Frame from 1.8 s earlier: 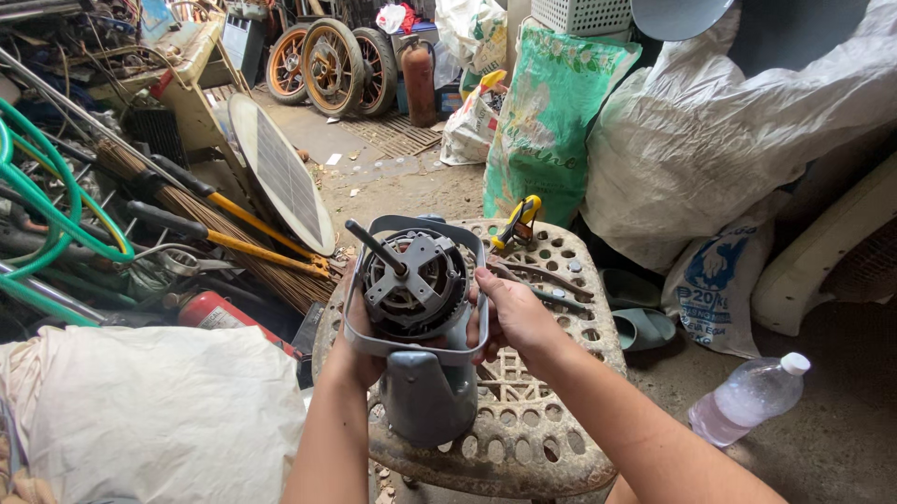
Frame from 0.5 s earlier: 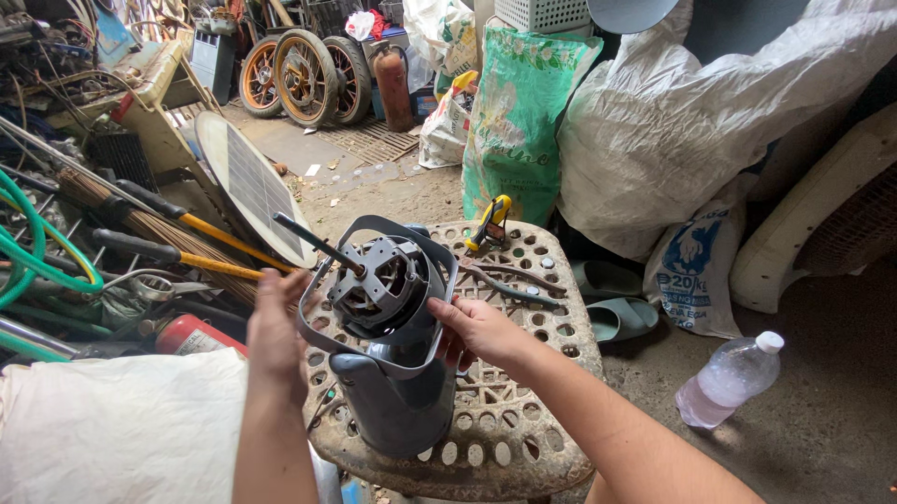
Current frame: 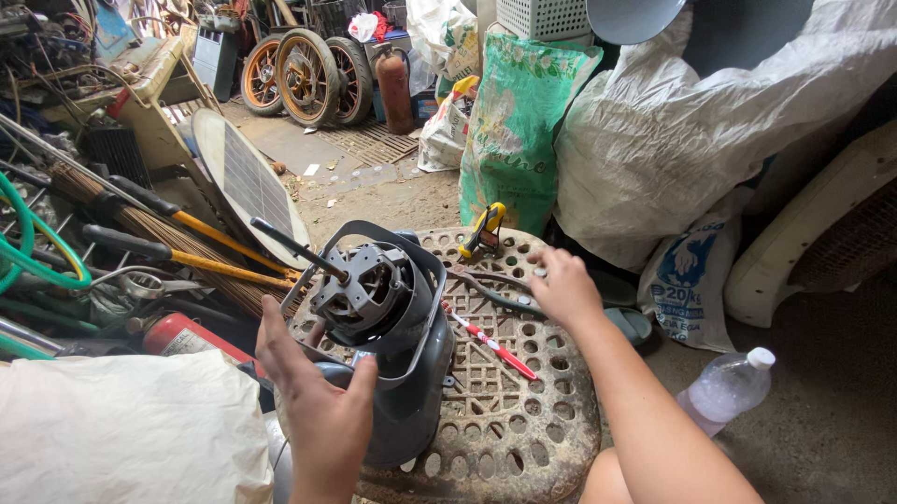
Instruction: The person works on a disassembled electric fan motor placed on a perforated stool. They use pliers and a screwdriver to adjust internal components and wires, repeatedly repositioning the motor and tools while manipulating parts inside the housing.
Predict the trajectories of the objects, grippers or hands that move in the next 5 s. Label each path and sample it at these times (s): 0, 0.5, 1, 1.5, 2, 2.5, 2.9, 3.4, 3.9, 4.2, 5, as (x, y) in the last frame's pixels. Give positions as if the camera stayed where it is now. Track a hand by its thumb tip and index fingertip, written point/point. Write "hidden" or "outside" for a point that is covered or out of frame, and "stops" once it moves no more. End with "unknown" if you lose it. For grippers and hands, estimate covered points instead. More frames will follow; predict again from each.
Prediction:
grey fan motor assembly with base: (378, 336) (367, 338) (358, 343) (350, 342) (344, 343) (329, 324) (316, 327) (335, 303) (348, 266) (361, 363) (352, 385)
rusty long-handled pliers: (498, 290) (487, 294) (501, 261) (375, 326) (337, 396) (318, 374) (306, 382) (321, 382) (295, 365) (261, 314) (226, 302)
left hand: (369, 353)/(263, 295) (296, 346)/(255, 264) (313, 354)/(264, 274) (270, 336)/(260, 281) (267, 334)/(264, 281) (266, 332)/(264, 276) (263, 336)/(263, 281) (271, 334)/(264, 284) (360, 390)/(332, 326) (337, 354)/(332, 306) (224, 336)/(237, 289)
right hand: (524, 274)/(531, 258) (506, 325)/(509, 284) (518, 278)/(529, 273) (501, 381)/(431, 329) (403, 414)/(382, 405) (373, 408)/(356, 405) (386, 444)/(350, 419) (345, 357)/(345, 394) (297, 292)/(353, 389) (265, 241)/(235, 193) (303, 309)/(229, 197)

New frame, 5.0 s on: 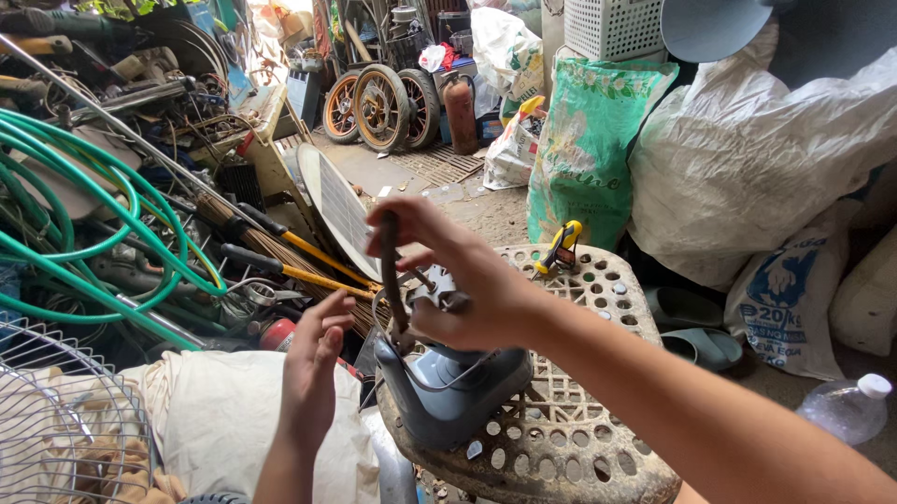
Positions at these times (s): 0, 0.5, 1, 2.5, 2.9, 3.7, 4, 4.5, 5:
grey fan motor assembly with base: (457, 367) (428, 391) (447, 357) (429, 359) (426, 365) (438, 373) stops
rusty long-handled pliers: (402, 287) (390, 320) (385, 287) (356, 280) (403, 324) (432, 344) (418, 325) (385, 280) (373, 282)
left hand: (343, 329)/(348, 293) (398, 370)/(386, 342) (398, 369)/(388, 340) (395, 361)/(383, 332) (393, 362)/(385, 335) (423, 326)/(437, 302) (416, 285)/(421, 287) (392, 255)/(397, 250) (381, 249)/(390, 255)
right hand: (417, 305)/(369, 218) (440, 331)/(368, 258) (426, 285)/(368, 200) (373, 270)/(318, 182) (435, 331)/(404, 240) (466, 377)/(458, 303) (471, 371)/(431, 311) (390, 285)/(351, 287) (388, 277)/(365, 183)

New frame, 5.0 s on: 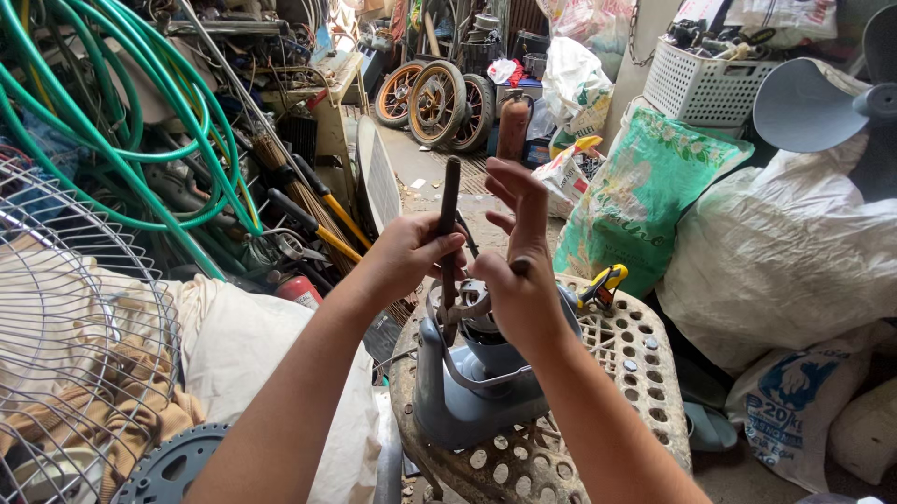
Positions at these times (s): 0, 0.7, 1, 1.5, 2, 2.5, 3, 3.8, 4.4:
rusty long-handled pliers: (453, 266) (460, 295) (482, 335) (512, 324) (472, 286) (480, 335) (478, 307) (446, 273) (449, 262)
left hand: (461, 236)/(465, 244) (416, 304)/(431, 294) (411, 306)/(444, 318) (413, 303)/(428, 340) (416, 304)/(433, 340) (413, 306)/(439, 333) (417, 319)/(435, 338) (417, 314)/(431, 328) (419, 308)/(437, 331)
right hand: (484, 266)/(494, 167) (491, 320)/(501, 197) (514, 421)/(566, 296) (557, 360)/(620, 243) (489, 298)/(496, 143) (501, 393)/(515, 288) (522, 313)/(539, 218) (438, 216)/(414, 185) (448, 200)/(422, 159)

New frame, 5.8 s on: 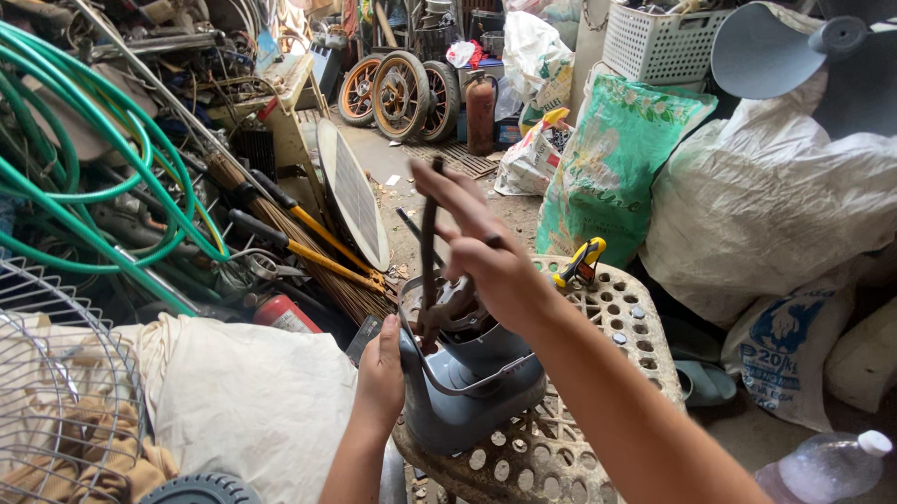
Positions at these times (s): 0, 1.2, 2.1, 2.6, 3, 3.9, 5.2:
grey fan motor assembly with base: (469, 361) (480, 327) (472, 361) (467, 366) (467, 366) (470, 342) (488, 351)
rusty long-handled pliers: (437, 273) (489, 369) (407, 278) (409, 287) (421, 277) (499, 386) (612, 359)
left hand: (388, 319)/(424, 336) (384, 314)/(425, 328) (391, 314)/(415, 317) (426, 246)/(431, 259) (431, 259)/(423, 247) (386, 330)/(396, 310) (407, 344)/(399, 305)
right hand: (451, 252)/(412, 166) (487, 446)/(517, 327) (399, 204)/(378, 114) (411, 241)/(371, 170) (427, 247)/(411, 153) (523, 439)/(558, 335) (636, 363)/(700, 349)

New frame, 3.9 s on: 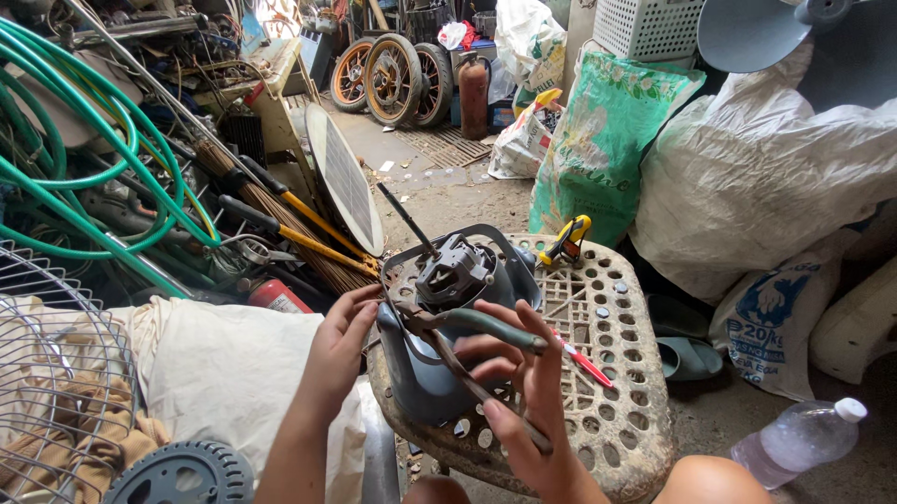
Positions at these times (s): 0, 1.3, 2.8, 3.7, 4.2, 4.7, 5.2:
grey fan motor assembly with base: (451, 315) (466, 323) (446, 337) (453, 345) stops
rusty long-handled pliers: (462, 343) (593, 331) (575, 324) stops
left hand: (372, 307)/(382, 289) (392, 320)/(384, 284) (405, 334)/(382, 299) stops
right hand: (495, 400)/(527, 301) (616, 335)/(680, 321) (405, 319)/(397, 309) (408, 326)/(399, 299) (411, 322)/(400, 302) stops

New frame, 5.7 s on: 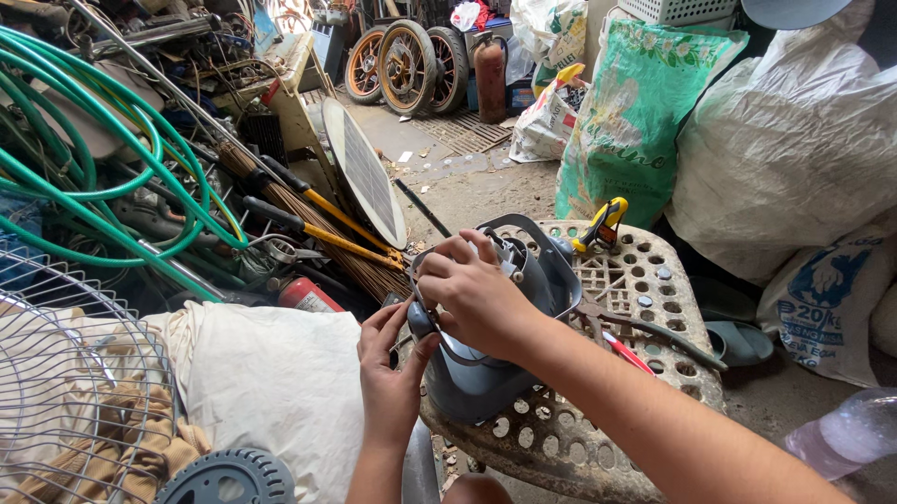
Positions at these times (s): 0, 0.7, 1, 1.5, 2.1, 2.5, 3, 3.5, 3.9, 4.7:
grey fan motor assembly with base: (484, 350) (481, 353) (483, 354) (487, 354) (483, 355) (489, 314) (472, 303) stops
left hand: (442, 337)/(416, 303) (438, 338)/(412, 304) (439, 339)/(413, 304) (442, 337)/(416, 302) (441, 337)/(414, 302) (437, 329)/(395, 289) (447, 297)/(421, 264) (445, 305)/(418, 270) (617, 324)/(621, 294) (609, 300)/(597, 290)
right hand: (439, 320)/(429, 301) (440, 321)/(426, 306) (443, 326)/(426, 308) (444, 322)/(433, 306) (436, 313)/(424, 291) (564, 237)/(568, 207) (617, 303)/(618, 288) (611, 286)/(615, 279) (679, 274)/(656, 299) (667, 310)/(649, 306)

